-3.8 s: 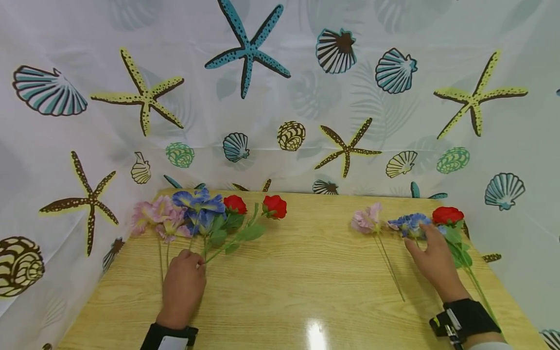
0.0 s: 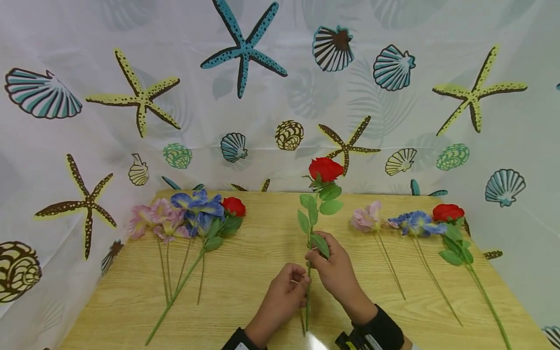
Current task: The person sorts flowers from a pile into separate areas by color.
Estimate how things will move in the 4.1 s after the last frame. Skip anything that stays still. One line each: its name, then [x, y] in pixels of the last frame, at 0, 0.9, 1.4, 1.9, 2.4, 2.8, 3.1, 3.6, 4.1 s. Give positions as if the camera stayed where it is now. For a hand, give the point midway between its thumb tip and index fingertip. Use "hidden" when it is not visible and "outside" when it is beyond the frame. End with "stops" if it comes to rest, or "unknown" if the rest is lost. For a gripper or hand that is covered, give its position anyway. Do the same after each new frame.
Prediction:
red rose with leafy stem: [312, 218] [322, 217] [337, 216] [354, 217] [390, 217] [435, 225] [455, 231] [471, 238] [475, 245]
blue artificial flower: [197, 204] [197, 204] [197, 204] [197, 204] [197, 204] [198, 205] [196, 202] [202, 195] [209, 186]
left hand: [309, 269] [263, 247] [211, 241] [194, 254] [194, 256] [192, 254] [190, 253] [193, 246] [202, 245]
right hand: [309, 239] [319, 236] [333, 235] [349, 234] [387, 232] [430, 240] [455, 246] [479, 255] [483, 268]

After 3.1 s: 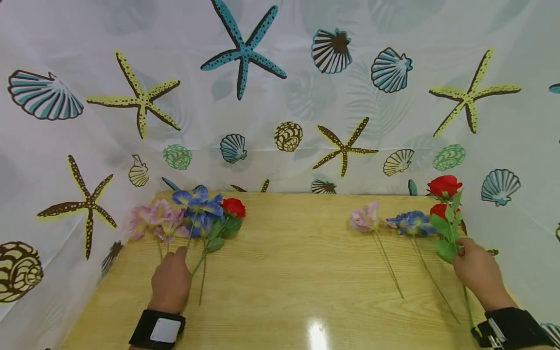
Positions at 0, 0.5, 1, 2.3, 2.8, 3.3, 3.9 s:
red rose with leafy stem: [452, 229] [468, 236] [471, 243] stops
blue artificial flower: [197, 202] [202, 195] [210, 186] [227, 181] [241, 184] [259, 191] [272, 193]
left hand: [190, 253] [194, 247] [202, 245] [222, 241] [238, 248] [253, 254] [265, 256]
right hand: [452, 245] [475, 253] [479, 266] [407, 229] [384, 227] [347, 223] [303, 227]

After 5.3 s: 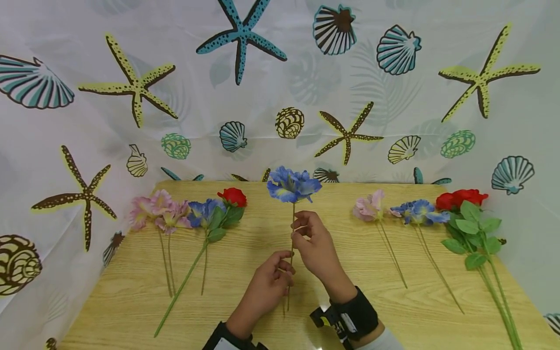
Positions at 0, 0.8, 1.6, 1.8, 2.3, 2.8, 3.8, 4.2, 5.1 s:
blue artificial flower: [294, 189] [294, 188] [290, 193] [289, 195] [298, 196] [314, 195] [385, 184] [421, 186] [429, 205]
pink artificial flower: [172, 215] [172, 215] [172, 215] [172, 215] [172, 215] [171, 217] [173, 215] [181, 206] [204, 192]
left hand: [293, 259] [268, 248] [191, 250] [186, 254] [181, 264] [175, 255] [173, 254] [179, 248] [203, 239]
right hand: [294, 221] [297, 220] [295, 223] [294, 223] [302, 224] [318, 222] [389, 210] [423, 214] [429, 230]

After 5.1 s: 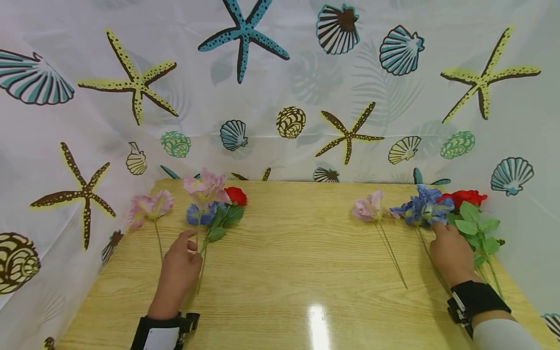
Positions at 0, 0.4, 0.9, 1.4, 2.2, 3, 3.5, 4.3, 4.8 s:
pink artificial flower: [206, 191] [212, 187] [233, 192] [265, 197] [267, 202] [289, 209] [290, 212] [306, 210] [318, 205]
left hand: [204, 238] [210, 238] [232, 242] [264, 250] [279, 259] [293, 270] [296, 273] [285, 268] [259, 258]
right hand: [429, 230] [424, 227] [418, 219] [406, 212] [356, 215] [300, 238] [295, 244] [308, 235] [319, 230]

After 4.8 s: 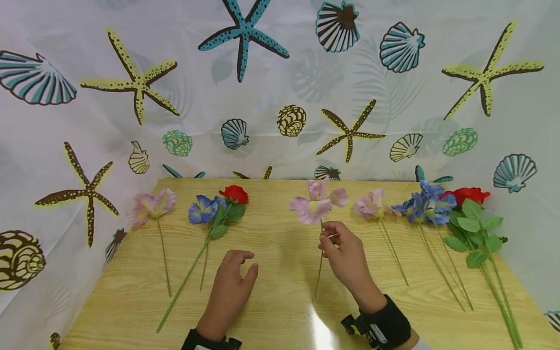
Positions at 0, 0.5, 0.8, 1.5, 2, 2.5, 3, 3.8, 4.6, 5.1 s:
pink artificial flower: [318, 203] [353, 195] [374, 188] [392, 180] [396, 195] [390, 202] [393, 202] stops
pink artificial flower: [154, 207] [154, 207] [154, 207] [154, 207] [154, 207] [153, 206] [154, 196] [166, 178] [229, 170] [268, 175]
left hand: [260, 256] [229, 249] [214, 247] [182, 255] [176, 263] [174, 262] [173, 256] [190, 241] [231, 245] [259, 253]
right hand: [320, 228] [350, 218] [370, 215] [392, 208] [394, 214] [390, 220] [390, 218] [397, 221] [388, 222] [363, 218]

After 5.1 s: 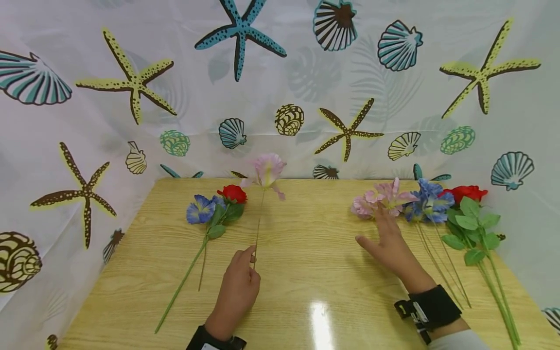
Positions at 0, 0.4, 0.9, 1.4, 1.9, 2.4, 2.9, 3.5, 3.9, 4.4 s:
pink artificial flower: [266, 175] [278, 173] [305, 178] [314, 180] [319, 186] [333, 181] [377, 167] [390, 167] [377, 180] [377, 191]
left hand: [257, 253] [268, 254] [294, 265] [301, 271] [307, 273] [287, 257] [267, 253] [222, 237] [203, 254] [197, 266]
right hand: [361, 217] [337, 222] [305, 224] [306, 220] [309, 222] [326, 215] [368, 198] [389, 194] [384, 203] [386, 212]

